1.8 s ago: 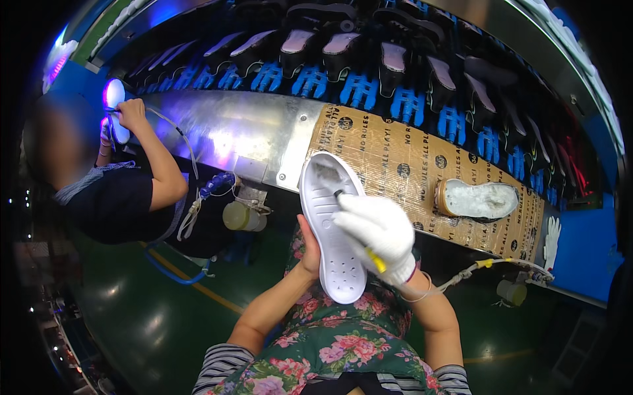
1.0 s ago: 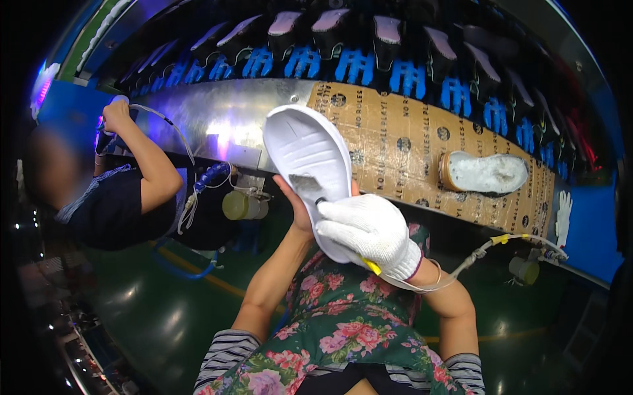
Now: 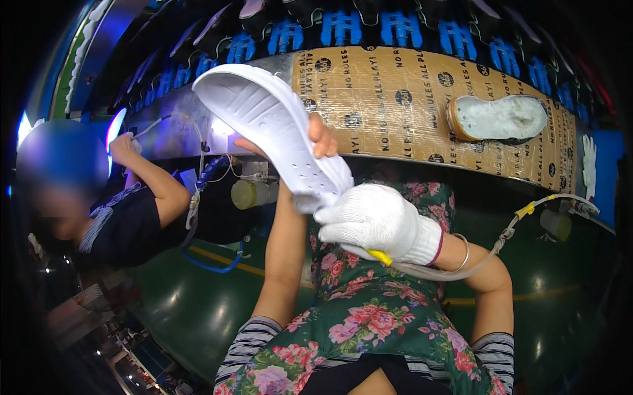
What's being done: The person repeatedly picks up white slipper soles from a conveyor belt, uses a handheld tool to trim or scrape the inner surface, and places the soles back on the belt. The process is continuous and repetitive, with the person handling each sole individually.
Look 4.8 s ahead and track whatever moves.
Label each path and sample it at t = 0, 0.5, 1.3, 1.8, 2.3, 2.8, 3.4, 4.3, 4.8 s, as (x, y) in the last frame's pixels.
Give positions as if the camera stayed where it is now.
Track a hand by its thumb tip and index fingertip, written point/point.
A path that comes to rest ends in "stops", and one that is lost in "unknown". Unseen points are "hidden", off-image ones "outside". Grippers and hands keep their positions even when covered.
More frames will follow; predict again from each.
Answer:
glue brush with yellow band: (348, 237) (354, 234) (388, 152) (370, 160) (372, 168) (354, 173) (375, 156) (369, 217) (360, 227)
white slipper sole: (279, 136) (316, 129) (307, 106) (339, 170) (337, 151) (355, 154) (331, 139) (297, 115) (340, 99)
left hand: (228, 147)/(300, 108) (246, 132)/(347, 118) (289, 96)/(312, 76) (302, 192)/(343, 160) (281, 174)/(343, 134) (313, 178)/(357, 147) (282, 168)/(337, 127) (265, 146)/(339, 108) (261, 121)/(367, 110)
right hand: (341, 239)/(327, 234) (347, 244)/(329, 239) (384, 154)/(379, 143) (364, 170)/(362, 156) (365, 183)/(358, 169) (353, 183)/(327, 169) (364, 175)/(356, 161) (360, 231)/(348, 225) (358, 235)/(341, 229)

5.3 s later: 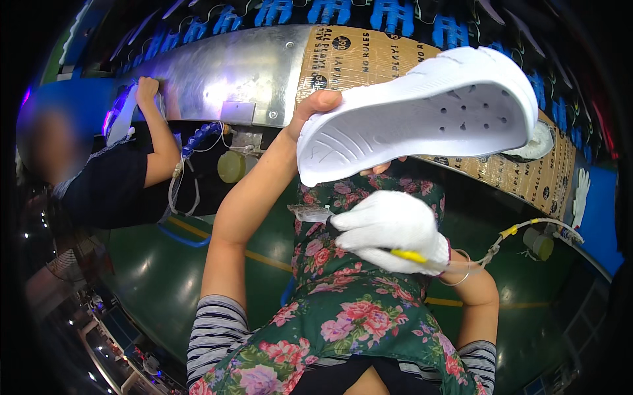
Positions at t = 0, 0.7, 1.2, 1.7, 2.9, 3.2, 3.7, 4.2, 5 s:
glue brush with yellow band: (358, 235) (373, 196) (429, 159) (477, 180) (438, 162) (433, 154) (494, 131) (383, 176) (362, 195)
white slipper sole: (410, 118) (378, 81) (373, 116) hidden hidden hidden hidden hidden hidden
white slipper sole: hidden hidden hidden hidden hidden hidden outside (351, 193) (351, 170)
left hand: (325, 90)/(408, 111) (301, 73)/(395, 80) (322, 109)/(382, 109) unknown
right hand: (355, 242)/(343, 232) (361, 202)/(359, 195) (412, 163)/(412, 153) (472, 184)/(478, 173) (431, 162)/(430, 151) (427, 153)/(425, 142) (499, 135)/(502, 120) (373, 189)/(373, 176) (359, 198)/(346, 184)

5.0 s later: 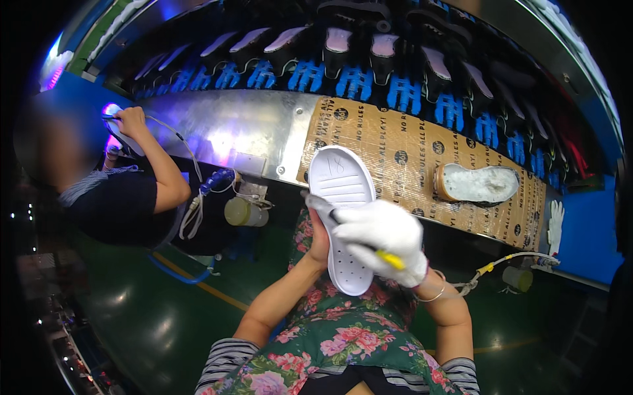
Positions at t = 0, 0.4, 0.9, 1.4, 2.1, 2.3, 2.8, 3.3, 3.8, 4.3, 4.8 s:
glue brush with yellow band: (354, 233) (365, 216) (333, 251) (342, 238) (336, 253) (340, 241) (379, 199) (378, 205) (353, 216) (359, 205) (356, 230)
white slipper sole: (343, 219) (329, 211) (304, 186) (290, 166) (354, 182) (362, 184) (305, 169) (342, 200) (341, 202) (326, 179) (311, 157)
left hand: (303, 200)/(354, 189) (287, 194)/(337, 175) (256, 188)/(331, 170) (240, 168)/(314, 144) (313, 160)/(364, 180) (338, 155)/(371, 172) (274, 160)/(306, 141) (303, 207)/(352, 196) (316, 215)/(355, 201) (294, 196)/(336, 171) (282, 181)/(350, 157)
right hand: (351, 237)/(343, 224) (352, 238)/(346, 223) (332, 255)/(323, 249) (336, 251)/(328, 243) (332, 265)/(320, 258) (338, 254)/(328, 245) (377, 203)/(379, 192) (370, 218)/(369, 201) (353, 226)/(343, 210) (351, 219)/(350, 205) (346, 241)/(343, 233)

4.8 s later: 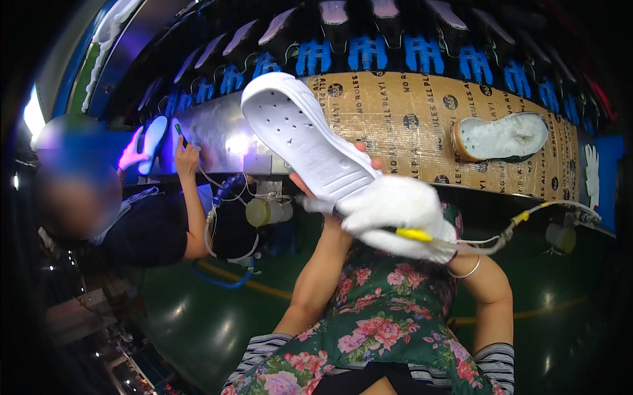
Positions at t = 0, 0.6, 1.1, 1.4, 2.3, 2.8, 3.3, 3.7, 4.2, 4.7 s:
glue brush with yellow band: (366, 219) (386, 225) (376, 238) (378, 237) (427, 154) (501, 194) (450, 185) (442, 183) (471, 159) (369, 195)
white slipper sole: (309, 146) (334, 132) (393, 139) (412, 143) (381, 160) (360, 50) hidden hidden hidden hidden
white slipper sole: hidden hidden hidden hidden hidden hidden hidden hidden outside (363, 230)
left hand: (286, 178)/(350, 137) (283, 159)/(361, 128) (290, 139)/(398, 147) (303, 146)/(403, 138) (336, 152)/(395, 150) (222, 134)/(399, 27) unknown
right hand: (358, 232)/(350, 225) (371, 243)/(362, 238) (375, 252)/(358, 243) (375, 253)/(363, 248) (417, 163)/(414, 154) (496, 204)/(499, 193) (447, 186)/(446, 175) (441, 184)/(440, 173) (472, 162)/(472, 148) (366, 210)/(363, 195)

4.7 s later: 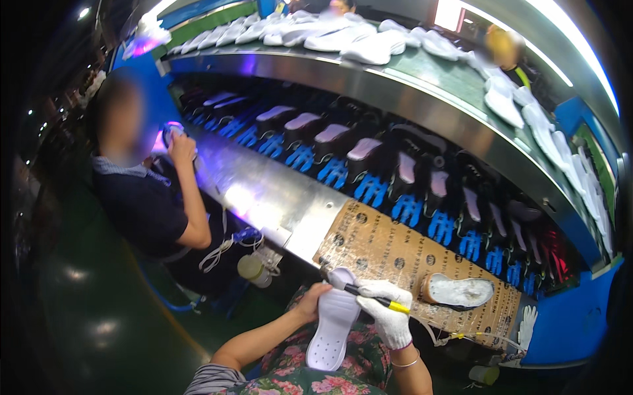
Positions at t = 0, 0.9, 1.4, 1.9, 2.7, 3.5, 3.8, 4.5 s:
glue brush with yellow band: (366, 294) (357, 297) (355, 301) (356, 301) (335, 329) (384, 286) (370, 290) (356, 289)
white slipper sole: (333, 321) (343, 292) (336, 281) (329, 257) (353, 253) (327, 241) (335, 289) (341, 280)
left hand: (328, 281)/(343, 287) (316, 275)/(354, 277) (304, 264)/(349, 263) (290, 250)/(354, 264) (311, 229)/(369, 254) (309, 232)/(334, 224) (311, 283)/(346, 285) (316, 283)/(345, 284)
right hand: (359, 303)/(363, 293) (355, 301)/(354, 286) (351, 304)/(349, 294) (346, 316)/(347, 305) (330, 334)/(326, 324) (381, 287)/(383, 280) (366, 292)/(368, 283) (353, 298)/(352, 280)

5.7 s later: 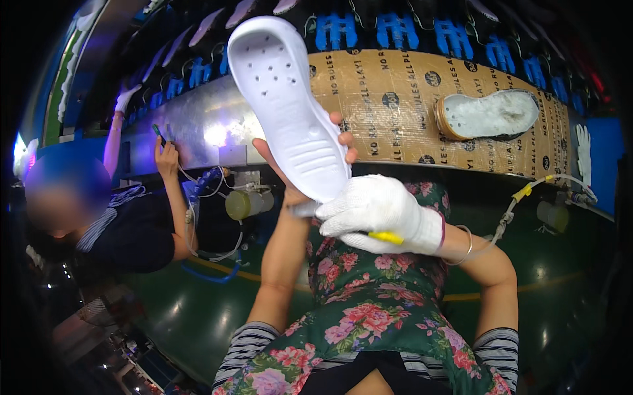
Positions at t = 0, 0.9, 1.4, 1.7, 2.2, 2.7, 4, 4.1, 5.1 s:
glue brush with yellow band: (344, 223) (357, 212) (378, 186) (404, 144) (464, 161) (429, 162) (445, 126) (438, 120) (348, 165)
white slipper sole: (291, 114) (363, 119) (338, 106) (349, 126) hidden hidden hidden hidden hidden
white slipper sole: hidden hidden hidden hidden hidden hidden (130, 44) (125, 70) (343, 185)
left hand: (250, 143)/(314, 98) (274, 124)/(371, 112) (281, 109)/(365, 98) (299, 138)/(362, 121) unknown
right hand: (342, 224)/(330, 221) (357, 234)/(338, 227) (366, 203)/(364, 191) (396, 142)/(387, 131) (456, 164)/(457, 150) (423, 164)/(421, 155) (438, 126)/(431, 107) (439, 122)/(430, 102) (349, 180)/(333, 163)

